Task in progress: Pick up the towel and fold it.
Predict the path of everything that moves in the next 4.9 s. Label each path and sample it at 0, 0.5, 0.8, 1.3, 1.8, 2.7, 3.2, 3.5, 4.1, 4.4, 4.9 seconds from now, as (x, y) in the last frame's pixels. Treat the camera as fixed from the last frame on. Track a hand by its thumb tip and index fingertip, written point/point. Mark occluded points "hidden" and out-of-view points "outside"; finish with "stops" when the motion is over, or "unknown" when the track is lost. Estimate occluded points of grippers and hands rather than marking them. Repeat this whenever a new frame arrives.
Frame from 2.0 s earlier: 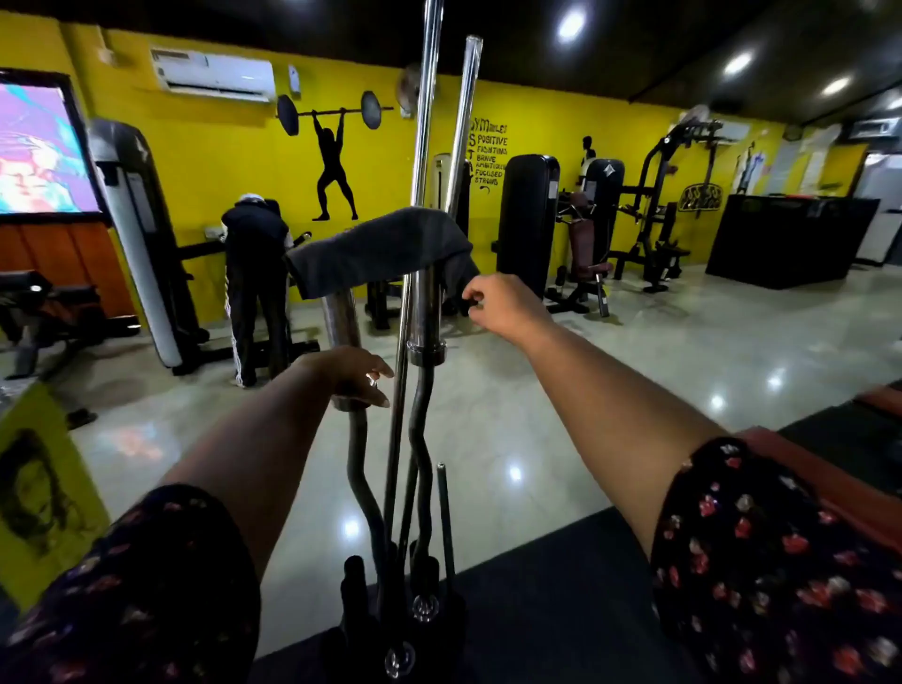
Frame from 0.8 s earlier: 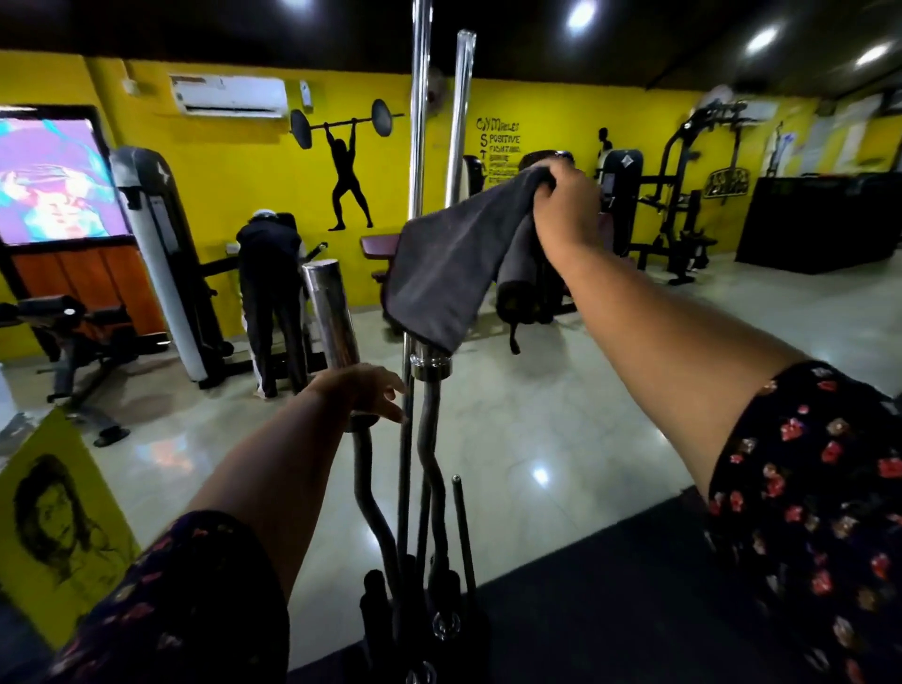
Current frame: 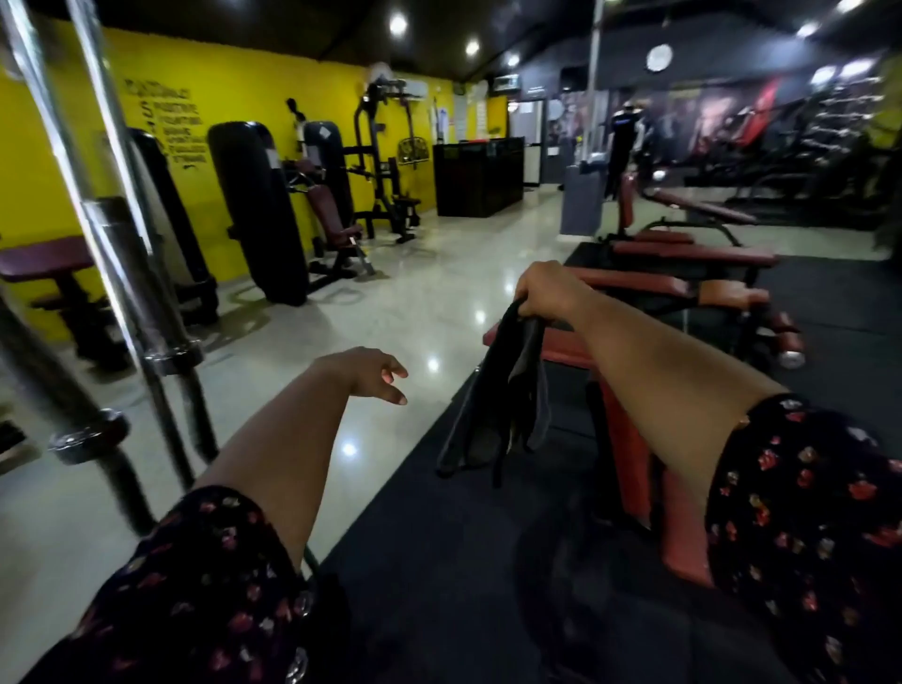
dark gray towel with yellow underside: (503, 388) (809, 476) outside outside (857, 380) (778, 337) (764, 352) (764, 354) (768, 355) (764, 361) (785, 353)
left hand: (405, 400)/(403, 373) (633, 449)/(619, 414) (767, 491)/(742, 449) (786, 436)/(766, 410) (763, 390)/(742, 374) (721, 347)/(706, 361) (726, 351)/(729, 355) (729, 345)/(728, 349) (746, 350)/(731, 342) (745, 352)/(747, 330) (727, 336)/(718, 331)
right hand: (527, 316)/(524, 312) (787, 389)/(771, 381) outside outside (827, 336)/(826, 332) (772, 307)/(762, 301) (745, 333)/(737, 327) (748, 322)/(736, 319) (749, 330)/(736, 328) (755, 341)/(745, 335) (785, 331)/(776, 324)

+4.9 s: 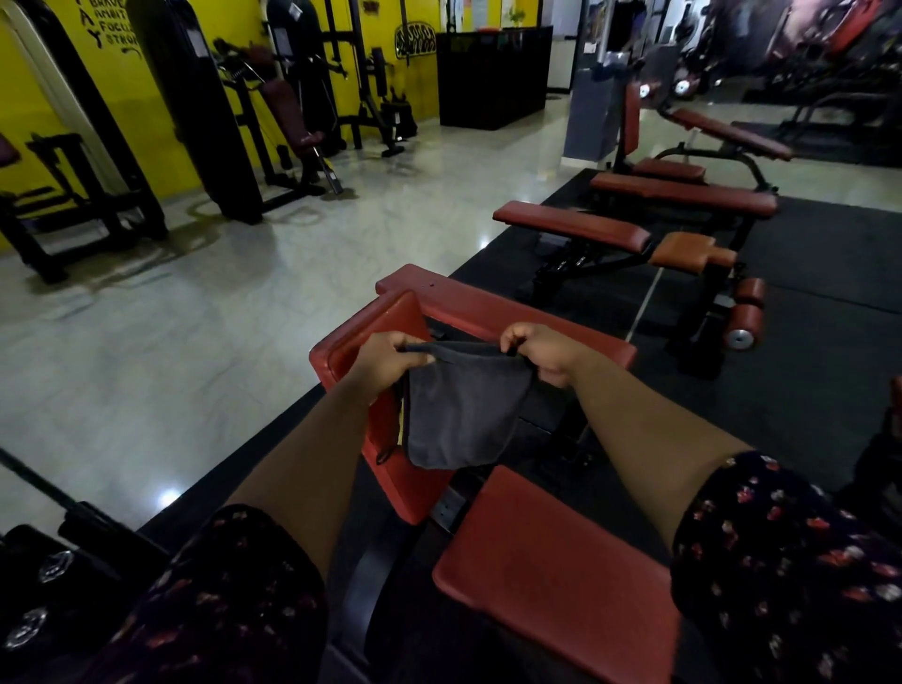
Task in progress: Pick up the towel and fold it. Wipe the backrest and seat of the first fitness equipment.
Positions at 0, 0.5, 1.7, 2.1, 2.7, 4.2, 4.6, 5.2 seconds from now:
dark gray towel with yellow underside: (462, 402) (453, 396) (472, 349) (464, 311) (466, 343) (388, 425) (397, 347) (365, 314)
left hand: (432, 358)/(428, 349) (423, 322)/(411, 332) (417, 321)/(434, 331) (447, 317)/(429, 280) (465, 317)/(465, 292) (362, 351)/(373, 351) (336, 362)/(329, 333) (336, 360)/(316, 340)
right hand: (524, 357)/(500, 349) (492, 381)/(485, 367) (531, 330)/(510, 329) (531, 311)/(531, 331) (471, 293)/(469, 285) (388, 391)/(398, 382) (385, 342)/(398, 318) (372, 331)/(331, 312)

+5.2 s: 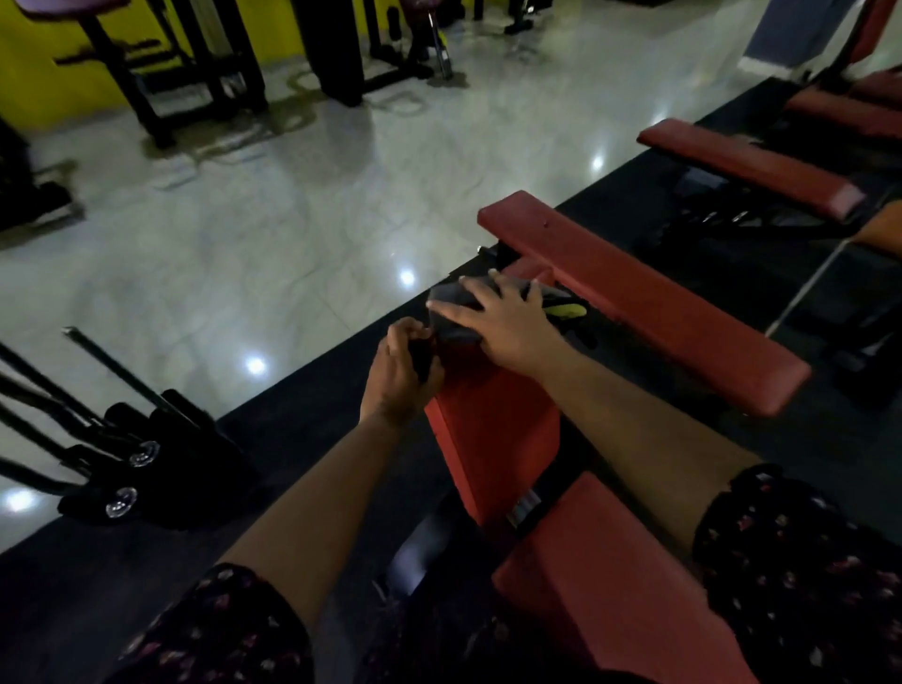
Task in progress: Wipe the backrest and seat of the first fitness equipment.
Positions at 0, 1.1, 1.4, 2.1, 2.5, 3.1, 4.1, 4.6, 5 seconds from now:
dark gray towel with yellow underside: (486, 303) (534, 265) (561, 297) (563, 340) (557, 330) (473, 380) (463, 388) (459, 399) (504, 370)
left hand: (438, 364)/(417, 330) (473, 326)/(494, 303) (475, 325)/(493, 304) (485, 315)/(501, 297) (482, 304)/(501, 290) (472, 312)/(498, 297) (482, 326)/(504, 294) stops
right hand: (491, 327)/(441, 292) (545, 288)/(509, 255) (565, 308)/(552, 255) (570, 331)/(576, 296) (549, 322)/(575, 281) (459, 371)/(505, 320) (444, 384)/(513, 361) (473, 376)/(517, 358) (526, 330)/(561, 309)

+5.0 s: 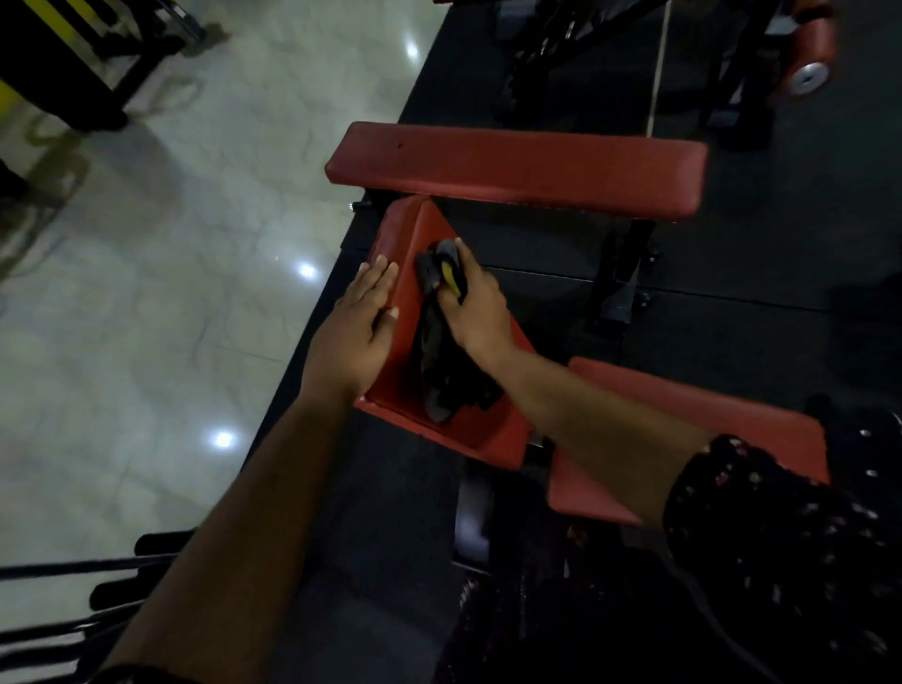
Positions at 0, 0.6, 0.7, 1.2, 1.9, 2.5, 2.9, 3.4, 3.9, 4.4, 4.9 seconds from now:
dark gray towel with yellow underside: (447, 334) (462, 323) (451, 357) (422, 456) (452, 426) (487, 304) (470, 405) (459, 447) (500, 340) (481, 438) (502, 435)
left hand: (392, 307)/(390, 261) (402, 323)/(411, 275) (402, 323)/(414, 277) (400, 317)/(418, 292) (418, 302)/(436, 261) (418, 301)/(436, 268) (420, 301)/(439, 270) (425, 312)/(444, 261) (437, 319)/(438, 268) (434, 322)/(438, 270) (456, 369)/(476, 317)
right hand: (443, 281)/(465, 236) (456, 282)/(475, 273) (446, 315)/(466, 302) (412, 474)/(454, 408) (461, 414)/(481, 361) (486, 283)/(491, 267) (465, 389)/(478, 361) (462, 444)/(496, 379) (500, 323)/(506, 269) (476, 436)/(496, 381) (506, 431)/(527, 381)

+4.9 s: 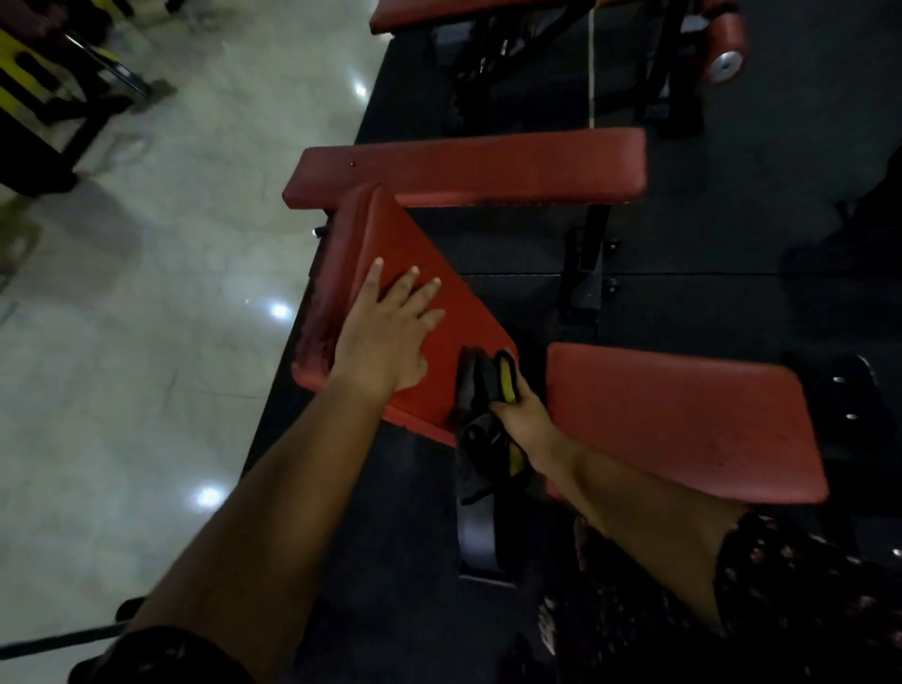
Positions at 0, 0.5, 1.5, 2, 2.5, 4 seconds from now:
dark gray towel with yellow underside: (488, 416) (476, 439) (490, 426) (502, 472) (507, 352) (513, 341)
left hand: (429, 348)/(442, 294) (436, 359)/(437, 306) (439, 359)/(436, 313) (469, 368)/(469, 325) (471, 368)/(468, 325) (477, 374)/(474, 329)
right hand: (491, 410)/(505, 359) (467, 446)/(489, 393) (485, 432)/(496, 386) (495, 474)/(504, 430) (503, 347)/(507, 313) (511, 335)/(500, 305)

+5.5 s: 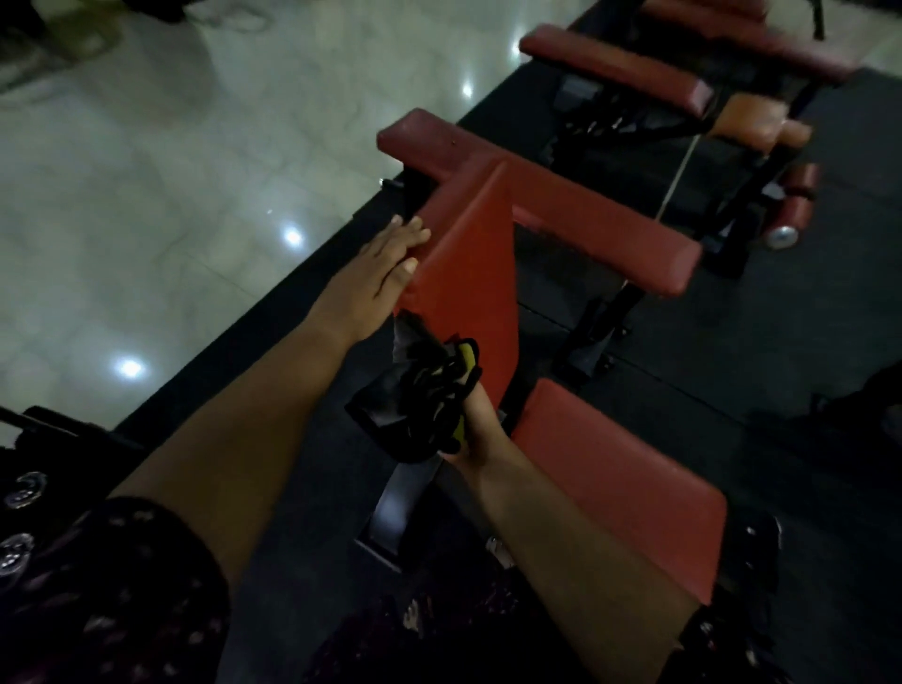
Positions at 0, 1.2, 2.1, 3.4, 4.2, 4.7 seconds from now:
dark gray towel with yellow underside: (420, 395) (498, 151) (524, 290) (646, 372) (712, 575) (650, 587)
left hand: (411, 258)/(423, 231) (463, 246)/(460, 184) (459, 244)/(462, 200) (507, 321)/(533, 279) (579, 531)/(590, 477) (524, 506)/(542, 458)
right hand: (437, 355)/(429, 365) (515, 180)/(478, 151) (527, 283)/(516, 266) (660, 394)/(634, 349) (711, 577)/(686, 519) (646, 599)/(640, 535)

